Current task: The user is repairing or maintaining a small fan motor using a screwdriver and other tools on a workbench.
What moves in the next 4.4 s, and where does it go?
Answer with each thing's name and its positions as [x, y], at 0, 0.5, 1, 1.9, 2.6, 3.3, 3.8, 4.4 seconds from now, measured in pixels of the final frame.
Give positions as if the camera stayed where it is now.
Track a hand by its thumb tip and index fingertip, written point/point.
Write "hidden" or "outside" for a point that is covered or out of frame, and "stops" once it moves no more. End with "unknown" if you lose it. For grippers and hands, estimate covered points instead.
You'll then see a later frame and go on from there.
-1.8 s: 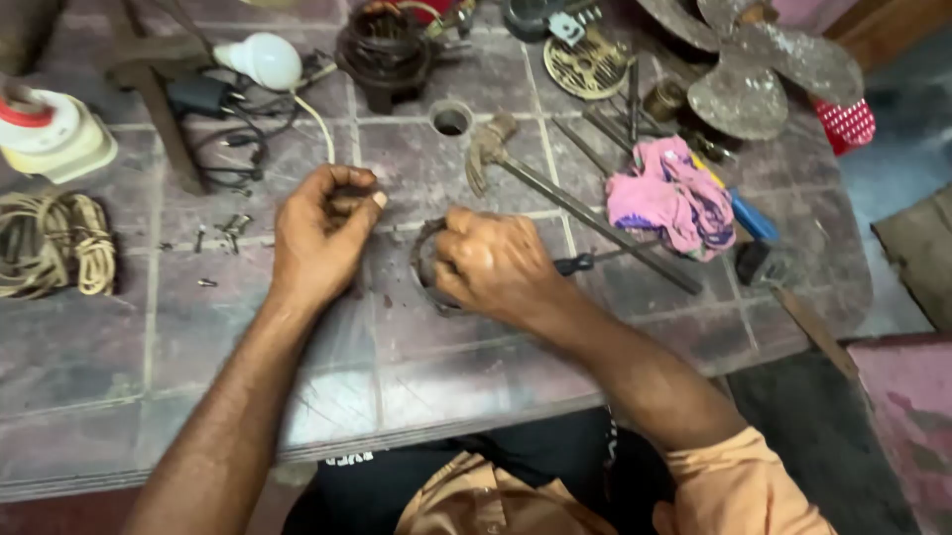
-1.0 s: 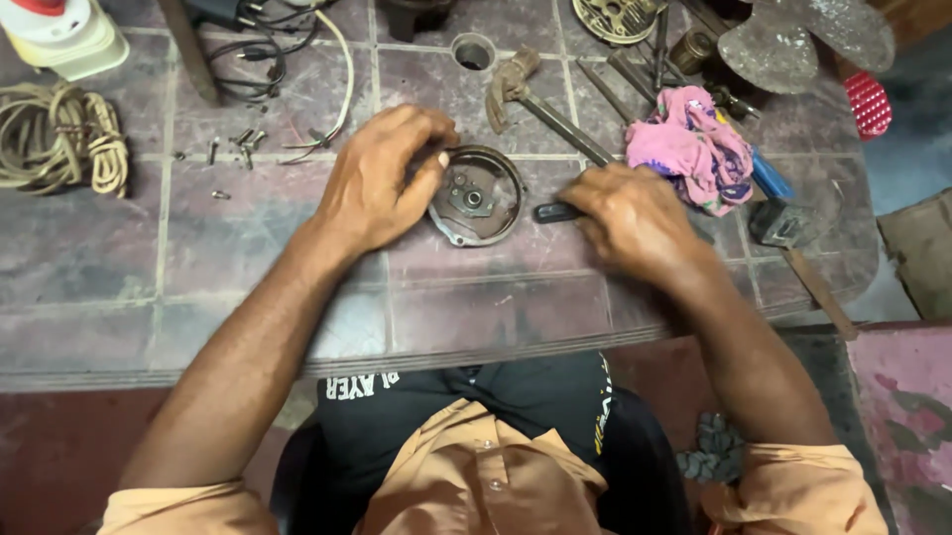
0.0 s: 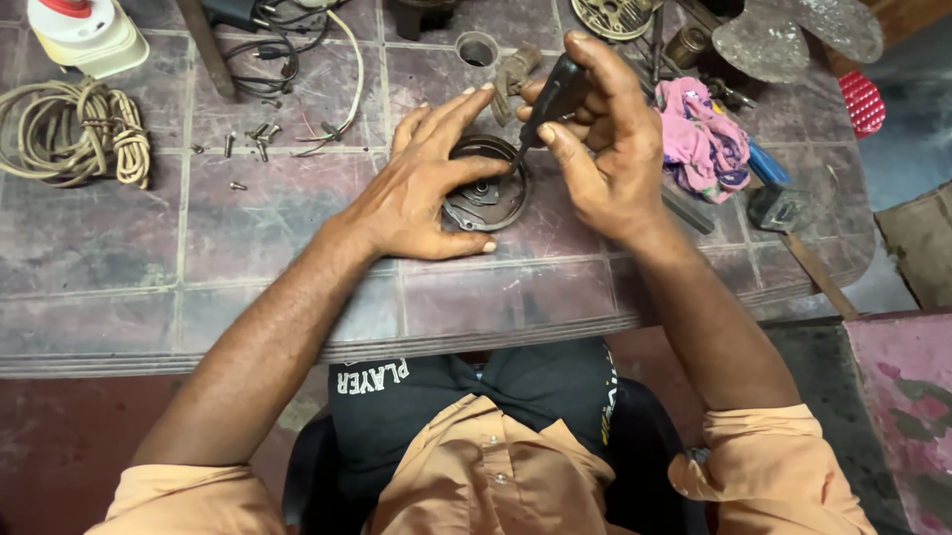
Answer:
black-handled screwdriver: [541, 116] [538, 128] [538, 133] [544, 129] [545, 131] [537, 137] [517, 107] [499, 115]
left hand: [485, 250]/[504, 171] [483, 245]/[501, 171] [483, 253]/[497, 131] [482, 257]/[501, 162] [482, 257]/[498, 152] [482, 254]/[495, 147] [459, 164]/[474, 143] [467, 174]/[474, 154]
right hand: [547, 129]/[580, 51] [544, 141]/[574, 69] [525, 113]/[567, 43] [554, 104]/[556, 41] [532, 115]/[570, 46] [565, 99]/[571, 44] [529, 73]/[551, 3] [488, 97]/[519, 37]

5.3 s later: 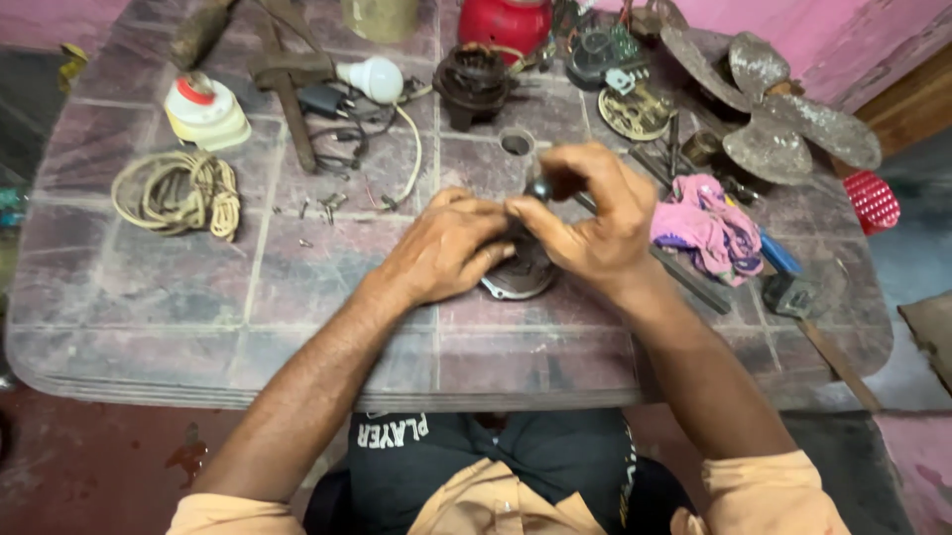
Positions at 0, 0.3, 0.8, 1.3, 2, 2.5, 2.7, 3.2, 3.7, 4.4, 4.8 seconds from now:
black-handled screwdriver: [530, 213] [525, 208] [525, 197] [527, 198] [515, 206] [515, 208] [522, 194] [515, 197] [521, 197] [503, 200] [509, 192]
left hand: [508, 253]/[509, 227] [509, 247]/[507, 223] [508, 244]/[510, 227] [504, 243]/[511, 227] [506, 245]/[513, 230] [508, 248]/[511, 235] [505, 246]/[509, 232] [502, 244]/[503, 235] [497, 242]/[502, 231] [504, 314]/[512, 213] [508, 314]/[517, 228]
right hand: [515, 192]/[549, 164] [528, 180]/[530, 148] [524, 178]/[536, 146] [512, 186]/[528, 152] [525, 181]/[495, 135] [529, 191]/[488, 165] [514, 152]/[513, 133] [509, 159]/[514, 140] [517, 149]/[516, 151] [499, 178]/[468, 163] [494, 149]/[491, 156]

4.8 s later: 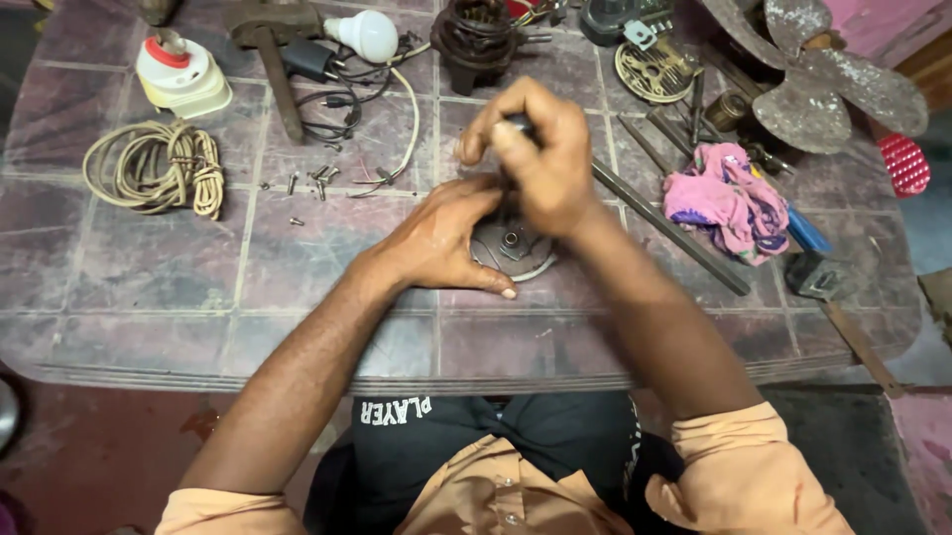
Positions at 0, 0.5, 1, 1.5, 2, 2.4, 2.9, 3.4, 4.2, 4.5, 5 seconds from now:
black-handled screwdriver: [510, 166] [513, 158] [521, 159] [492, 160] [489, 161] [588, 154] [591, 178] [584, 176] [598, 197] [559, 203] [572, 202]
left hand: [509, 295]/[519, 203] [507, 292]/[514, 203] [508, 292]/[518, 214] [504, 291]/[509, 204] [508, 294]/[518, 220] [513, 295]/[542, 197] [513, 295]/[546, 228] [511, 295]/[542, 230] [510, 299]/[516, 180] [514, 299]/[520, 184] [521, 302]/[549, 243]
right hand: [493, 118]/[491, 124] [487, 121]/[496, 161] [535, 111]/[510, 168] [499, 79]/[481, 108] [432, 138]/[441, 168] [638, 93]/[581, 122] [639, 113]/[587, 159] [644, 118]/[572, 163] [610, 136]/[585, 157] [589, 167]/[543, 197] [596, 160]/[580, 215]

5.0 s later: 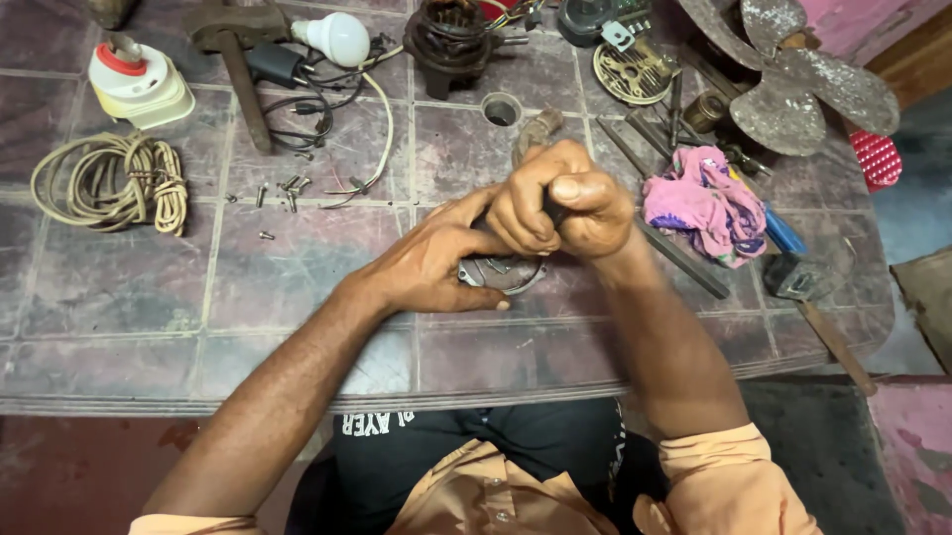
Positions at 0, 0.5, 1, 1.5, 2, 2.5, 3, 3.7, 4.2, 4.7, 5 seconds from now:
black-handled screwdriver: [549, 215] [561, 221] [549, 225] [539, 227] [554, 227] [557, 222] [537, 217] [534, 236] [555, 221] [543, 222] [578, 212]
left hand: [502, 311]/[529, 250] [501, 310]/[521, 202] [496, 310]/[519, 201] [497, 310]/[522, 198] [498, 314]/[521, 199] [500, 308]/[521, 193] [498, 310]/[515, 202] [504, 304]/[519, 191] [500, 308]/[528, 212] [503, 307]/[516, 198] [502, 311]/[530, 245]
right hand: [571, 173]/[558, 227] [599, 186]/[588, 229] [584, 181]/[541, 187] [552, 207]/[536, 253] [592, 184]/[562, 194] [575, 213]/[539, 253] [578, 164]/[537, 168] [544, 248]/[522, 271] [580, 205]/[566, 255] [553, 198]/[525, 232] [618, 166]/[576, 220]

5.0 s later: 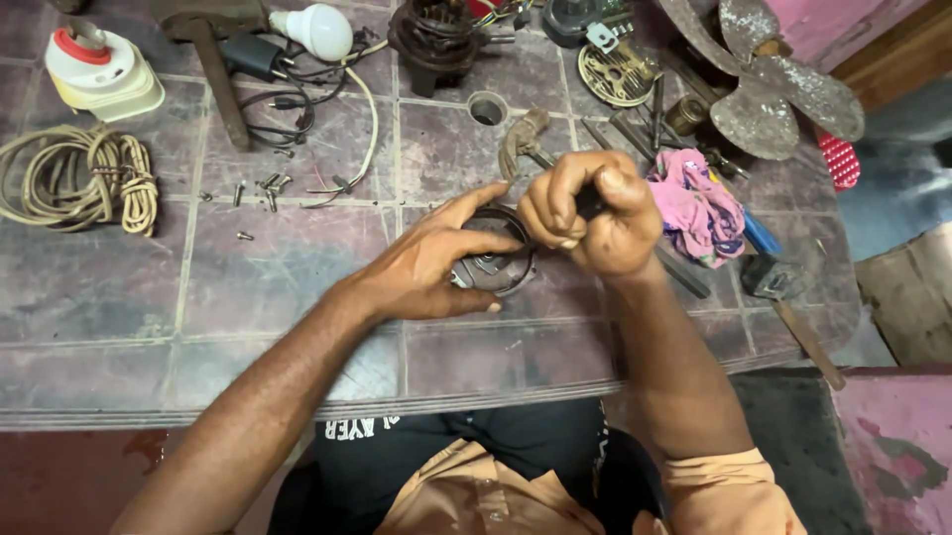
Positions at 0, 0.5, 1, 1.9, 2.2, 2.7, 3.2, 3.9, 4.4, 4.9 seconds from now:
black-handled screwdriver: [574, 214] [562, 212] [547, 224] [540, 215] [560, 236] [555, 219] [544, 230] [545, 180] [524, 190] [490, 205]
left hand: [493, 313]/[522, 246] [492, 315]/[525, 246] [494, 316]/[523, 252] [495, 310]/[523, 238] [492, 316]/[524, 245] [495, 308]/[516, 201] [491, 313]/[512, 197] [490, 315]/[500, 223] [490, 318]/[496, 229] [489, 318]/[494, 211]
right hand: [615, 169]/[571, 222] [588, 177]/[559, 236] [568, 202]/[548, 251] [532, 173]/[514, 212] [640, 203]/[577, 211] [589, 188]/[576, 227] [586, 195]/[552, 196] [590, 116]/[553, 154] [549, 133]/[519, 158] [493, 169]/[475, 194]

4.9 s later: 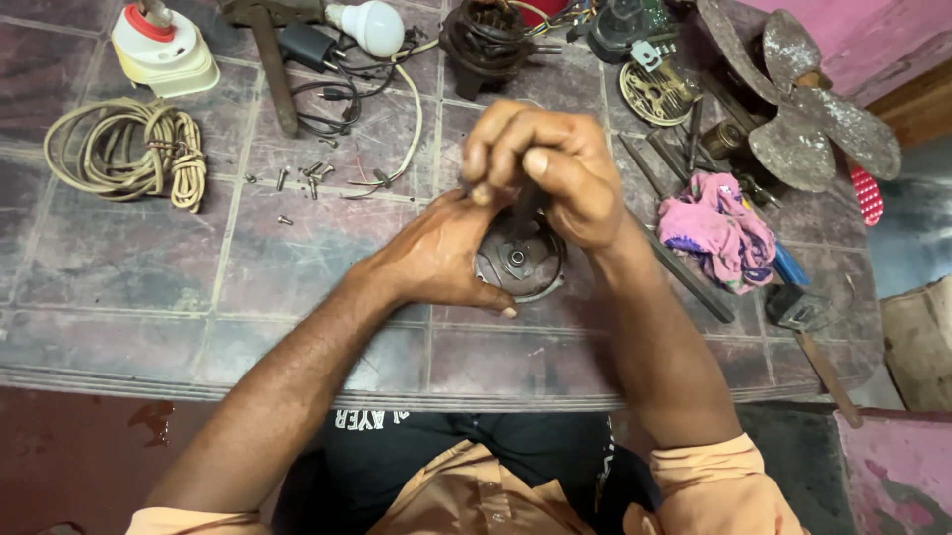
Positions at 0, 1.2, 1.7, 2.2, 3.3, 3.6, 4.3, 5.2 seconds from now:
round metal motor end cover: [519, 257] [518, 257] [582, 222] [577, 233] [526, 268] [532, 273] stops
black-handled screwdriver: [530, 195] [530, 188] [535, 151] [669, 185] [620, 200] [595, 191] [564, 195] [575, 181]
left hand: [506, 312]/[520, 207] [505, 315]/[524, 207] [503, 307]/[525, 207] [573, 295]/[554, 179] [521, 297]/[528, 192] [512, 346]/[553, 223] [520, 341]/[544, 219] [537, 334]/[539, 220]
right hand: [539, 158]/[513, 183] [520, 159]/[485, 181] [511, 104]/[502, 121] [783, 114]/[710, 141] [697, 139]/[643, 179] [640, 133]/[598, 160] [587, 139]/[561, 156] [565, 146]/[548, 160]

